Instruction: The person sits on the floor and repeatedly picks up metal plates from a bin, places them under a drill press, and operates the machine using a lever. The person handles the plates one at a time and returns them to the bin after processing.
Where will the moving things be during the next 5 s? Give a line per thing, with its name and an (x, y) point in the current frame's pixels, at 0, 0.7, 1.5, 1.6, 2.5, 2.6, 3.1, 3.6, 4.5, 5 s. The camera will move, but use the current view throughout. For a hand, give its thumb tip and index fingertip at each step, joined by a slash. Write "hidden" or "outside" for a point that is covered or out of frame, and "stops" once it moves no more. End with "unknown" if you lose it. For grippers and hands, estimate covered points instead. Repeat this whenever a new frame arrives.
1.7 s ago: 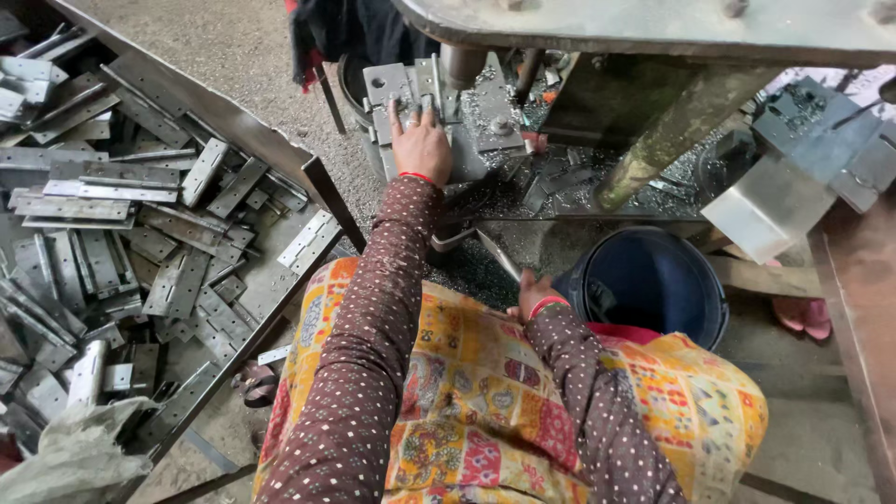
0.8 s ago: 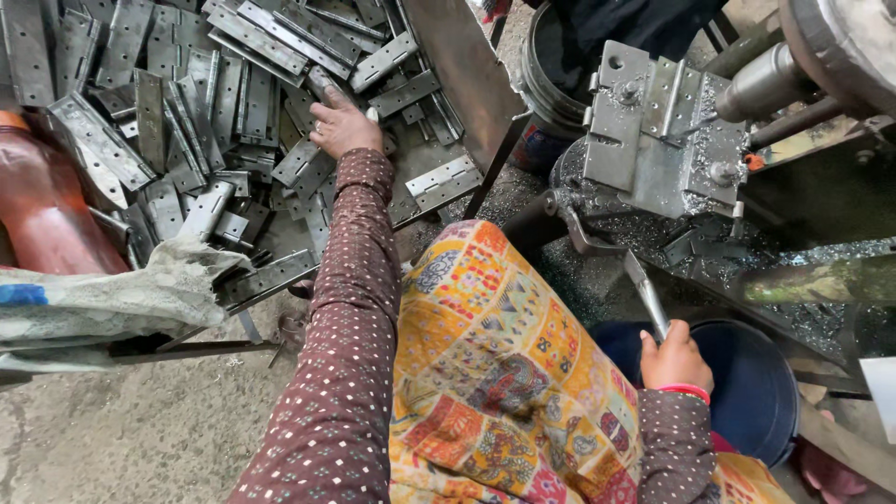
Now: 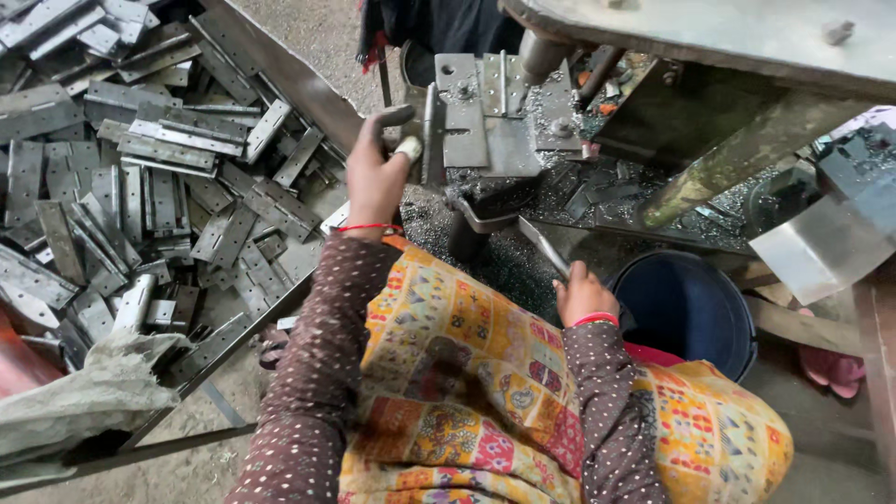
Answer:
metal drill press lever: (539, 242) (532, 241) (523, 264) (525, 248) (533, 233) (530, 248) (536, 236) (534, 239) (530, 244) (535, 238)
steel hinge plate: (428, 133) (505, 141) (497, 134) (497, 115) (495, 89) (497, 86) (506, 123) (523, 118) (500, 145) (503, 138)
left hand: (408, 152)/(400, 117) (510, 185)/(500, 152) (493, 161)/(492, 148) (493, 160)/(492, 149) (492, 131)/(490, 130) (494, 124)/(492, 126) (501, 169)/(504, 162) (520, 140)/(523, 132) (502, 166)/(494, 128) (509, 158)/(499, 142)
right hand: (556, 283)/(576, 274) (559, 278)/(570, 270) (536, 318)/(560, 292) (534, 318)/(559, 285) (548, 290)/(575, 269) (540, 306)/(565, 281) (550, 286)/(574, 268) (548, 281)/(571, 265) (556, 278)/(570, 276) (559, 277)/(574, 267)

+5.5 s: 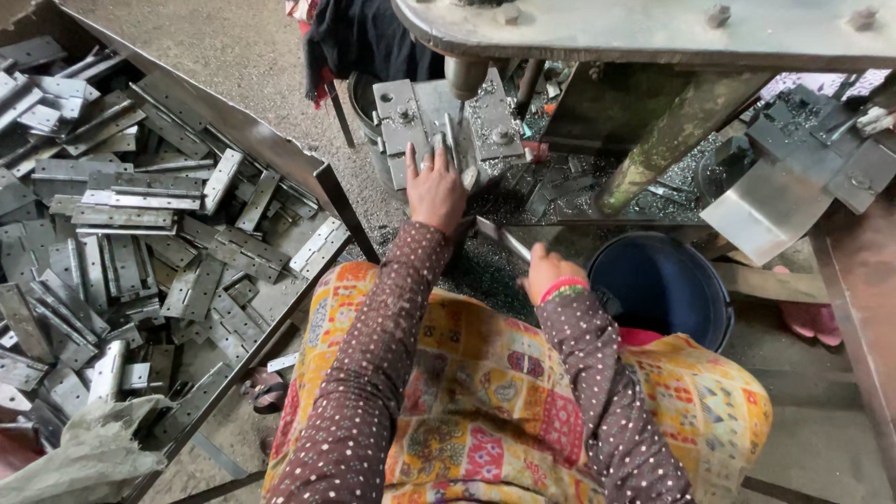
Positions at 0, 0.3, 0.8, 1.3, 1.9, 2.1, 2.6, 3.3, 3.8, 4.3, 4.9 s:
metal drill press lever: (501, 237) (495, 257) (498, 235) (498, 235) (501, 242) (499, 236) (507, 236) (502, 233) (504, 244) (502, 248) (496, 250)
steel hinge plate: (449, 144) (441, 136) (441, 115) (439, 109) (432, 94) stops
steel hinge plate: (249, 252) (249, 252) (249, 252) (249, 252) (249, 252) (249, 252) (227, 234) (246, 264) (314, 132) (424, 158) (444, 151)
left hand: (451, 170)/(448, 152) (451, 161)/(441, 149) (453, 150)/(450, 149) (444, 152)/(443, 150) (384, 162)/(378, 146) (273, 215)/(240, 207) (258, 242)/(221, 250) (249, 277)/(240, 270) (330, 165)/(308, 146) (411, 187)/(398, 153) (452, 190)/(445, 172)
right hand: (521, 286)/(542, 262) (515, 312)/(534, 281) (519, 288)/(540, 261) (518, 285)/(541, 260) (522, 286)/(540, 266) (523, 276)/(542, 260) (527, 269)/(544, 256) (526, 271)/(544, 256) (526, 278)/(543, 265) (523, 279)/(537, 266) (527, 280)/(537, 276)

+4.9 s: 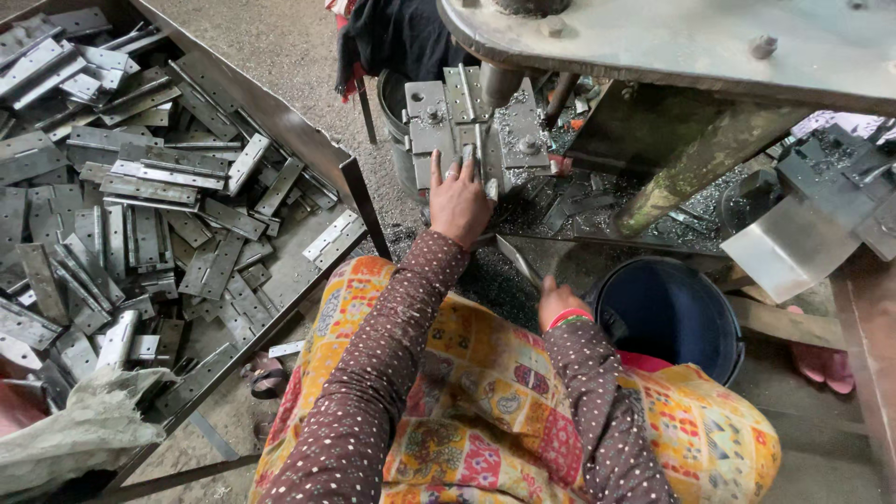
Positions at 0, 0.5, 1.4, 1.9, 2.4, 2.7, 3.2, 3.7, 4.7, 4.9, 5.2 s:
steel hinge plate: (476, 151) (476, 134) (474, 118) (471, 103) (474, 139) (501, 185) (461, 141) (478, 156) (475, 152) (479, 148) (472, 139)
left hand: (480, 190)/(474, 172) (477, 167)/(476, 156) (473, 163)/(474, 159) (468, 139)/(469, 142) (481, 184)/(477, 183) (491, 206)/(496, 190) (458, 156)/(457, 134) (481, 182)/(475, 147) (483, 182)/(475, 157) (478, 176)/(478, 148) (478, 160)/(474, 142)
right hand: (543, 289)/(553, 286) (545, 281)/(565, 270) (528, 321)/(549, 290) (528, 317)/(550, 288) (537, 286)/(559, 273) (541, 280)/(555, 270) (536, 283)/(555, 270) (538, 292)/(557, 276) (537, 302)/(547, 290) (546, 281)/(559, 271) (536, 307)/(548, 289)

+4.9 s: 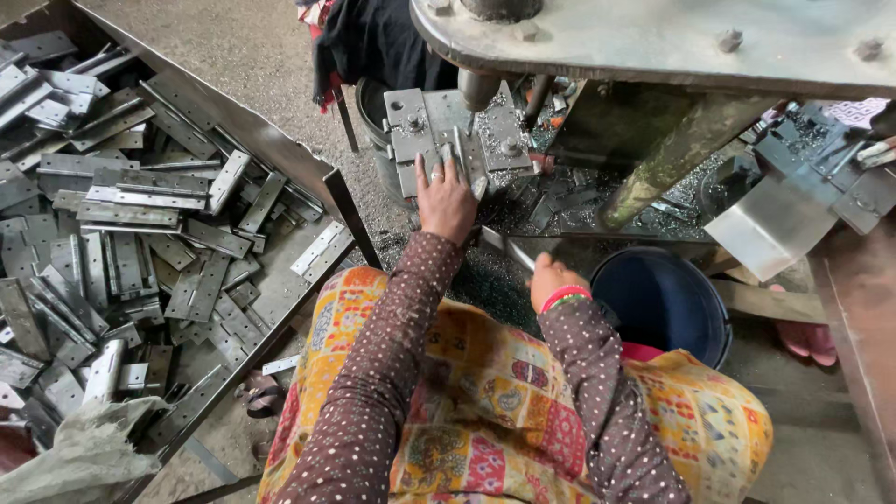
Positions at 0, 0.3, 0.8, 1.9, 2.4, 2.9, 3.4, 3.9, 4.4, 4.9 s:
metal drill press lever: (505, 246) (501, 269) (503, 250) (512, 257) (516, 247) (513, 247) (509, 243) (508, 250) (505, 256) (503, 257)
steel hinge plate: (459, 155) (451, 146) (450, 124) (445, 105) stops
steel hinge plate: (228, 181) (228, 181) (228, 181) (228, 181) (239, 164) (261, 228) (263, 264) (258, 239) (426, 160) (458, 163)
left hand: (460, 183)/(458, 155) (458, 167)/(454, 150) (460, 155)/(457, 149) (388, 179)/(385, 162) (241, 172)/(225, 152) (266, 247)/(252, 233) (275, 273)/(269, 266) (259, 267)/(238, 247) (443, 176)/(418, 153) (463, 186)/(456, 170)
right hand: (534, 283)/(547, 272) (527, 309)/(537, 290) (523, 295)/(542, 272) (534, 293)/(547, 278) (537, 275)/(550, 266) (536, 278)/(547, 269) (533, 274)/(546, 265) (532, 282)/(544, 270) (530, 289)/(540, 279) (536, 292)/(547, 286)

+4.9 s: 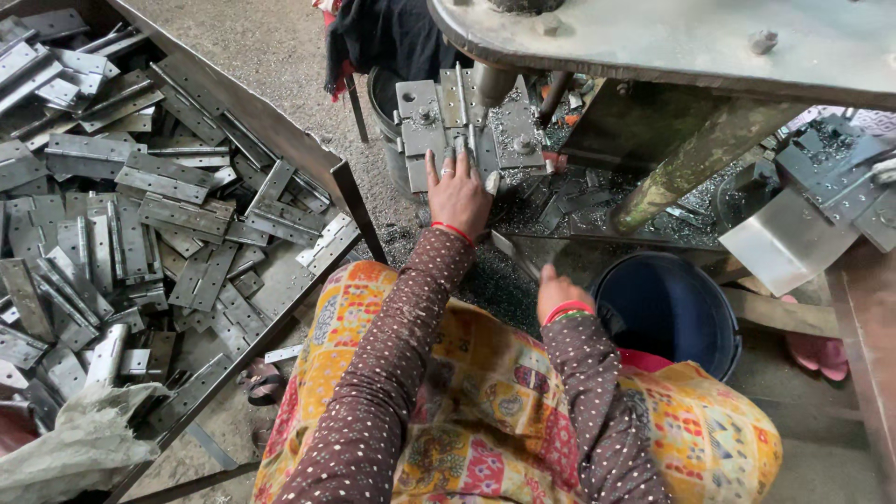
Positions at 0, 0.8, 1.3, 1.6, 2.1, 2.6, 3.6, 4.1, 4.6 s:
steel hinge plate: (472, 154) (465, 142) (463, 125) (461, 123) (461, 126) (461, 105) (490, 144) (438, 145) (469, 154)
left hand: (476, 178)/(468, 161) (465, 172)/(462, 151) (465, 160)/(465, 144) (464, 165)/(463, 150) (463, 164)/(464, 148) (458, 146)/(458, 143) (488, 162)/(489, 150) (425, 167)/(411, 142) (481, 195)/(467, 165)
right hand: (544, 289)/(556, 284) (529, 303)/(542, 290) (529, 302)/(547, 280) (523, 304)/(541, 283) (519, 317)/(541, 288) (518, 319)/(543, 282) (528, 277)/(547, 263) (528, 278)/(546, 267) (530, 286)/(545, 274)

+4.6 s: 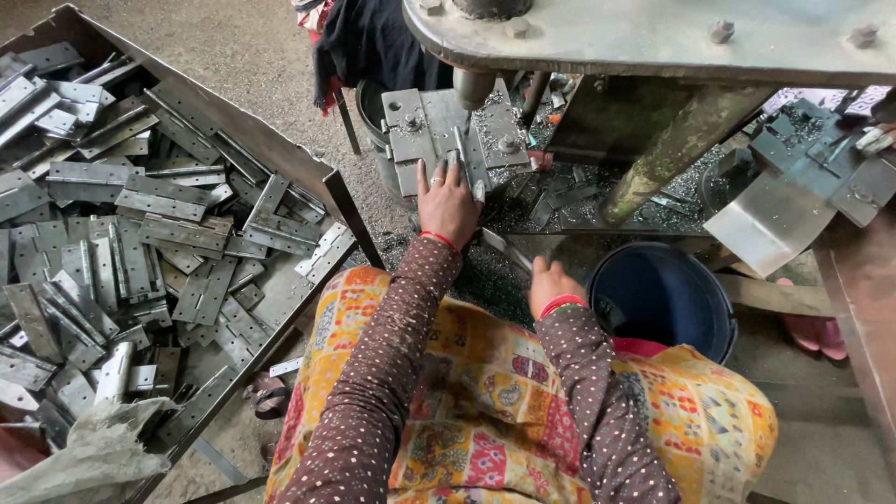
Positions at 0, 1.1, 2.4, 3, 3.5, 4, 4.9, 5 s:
steel hinge plate: (461, 158) (457, 148) (453, 127) (449, 118) (445, 110) stops
steel hinge plate: (283, 234) (283, 234) (283, 234) (283, 234) (283, 234) (282, 235) (365, 138) (416, 155)
left hand: (475, 197)/(460, 170) (461, 179)/(456, 167) (458, 167)/(458, 161) (453, 162)/(453, 154) (448, 173)/(448, 169) (283, 232)/(290, 210) (368, 171)/(368, 147) (418, 192)/(426, 160)

